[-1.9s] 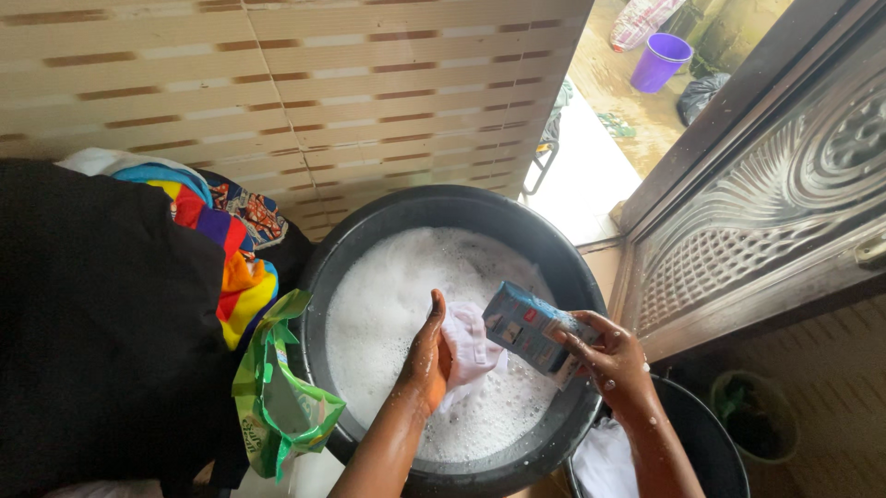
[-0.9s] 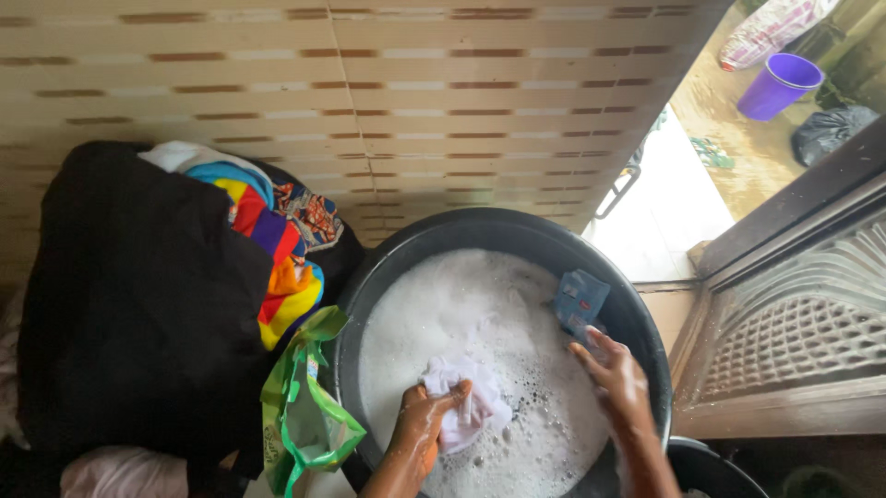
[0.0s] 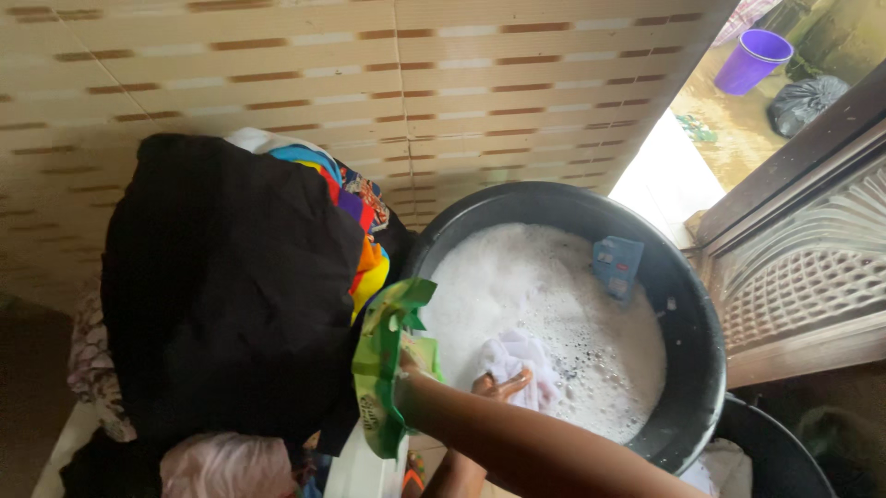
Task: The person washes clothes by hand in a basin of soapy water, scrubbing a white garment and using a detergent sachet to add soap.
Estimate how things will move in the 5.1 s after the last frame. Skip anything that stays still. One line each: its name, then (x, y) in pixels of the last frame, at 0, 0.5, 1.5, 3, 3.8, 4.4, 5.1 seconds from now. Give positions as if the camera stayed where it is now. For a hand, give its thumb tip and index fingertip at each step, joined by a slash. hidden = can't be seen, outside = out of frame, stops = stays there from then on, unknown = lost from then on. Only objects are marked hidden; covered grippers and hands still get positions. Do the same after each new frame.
white garment: (516, 365) (496, 429) (560, 401) (551, 398) (523, 369) (529, 359) (545, 375)
left hand: (525, 381)/(527, 383) (479, 352)/(492, 359) (560, 385)/(549, 384) (532, 340)/(537, 350) (532, 336)/(534, 346) (524, 347)/(527, 362) (519, 346)/(531, 360)
right hand: (382, 392)/(372, 384) (509, 390)/(479, 354) (538, 329)/(560, 357) (522, 330)/(519, 321) (522, 311)/(517, 306) (562, 292)/(553, 297) (582, 313)/(571, 310)

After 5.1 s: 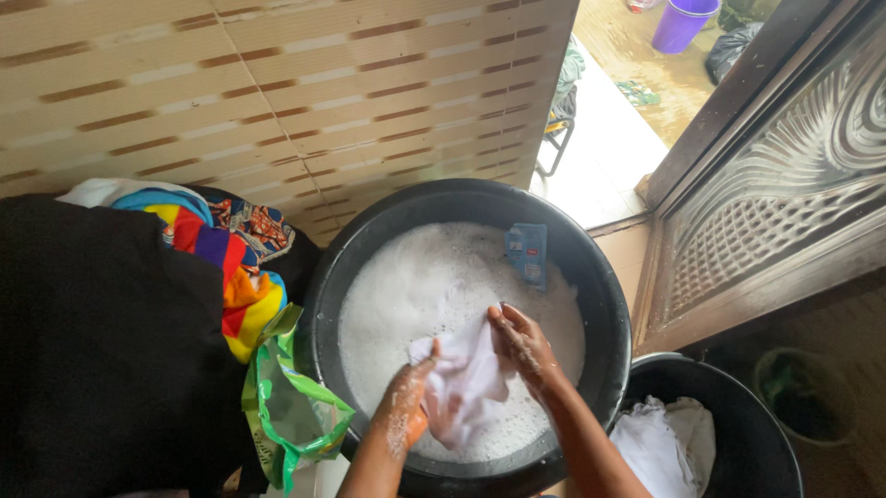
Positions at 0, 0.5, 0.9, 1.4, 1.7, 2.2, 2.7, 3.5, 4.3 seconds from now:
white garment: (467, 376) (451, 399) (469, 367) (466, 385) (464, 393) (461, 382) (453, 376) (448, 390) (475, 361)
left hand: (435, 352)/(450, 363) (447, 373)/(460, 381) (456, 346)/(454, 381) (453, 363)/(476, 379) (418, 357)/(432, 358) (450, 373)/(463, 388) (440, 358)/(455, 367) (459, 318)/(460, 327) (466, 360)/(463, 361)
right hand: (496, 308)/(491, 305) (438, 365)/(437, 383) (451, 337)/(456, 360) (485, 320)/(471, 348) (481, 377)/(509, 370) (455, 354)/(460, 366) (420, 390)/(439, 398) (421, 313)/(414, 315) (479, 328)/(490, 314)

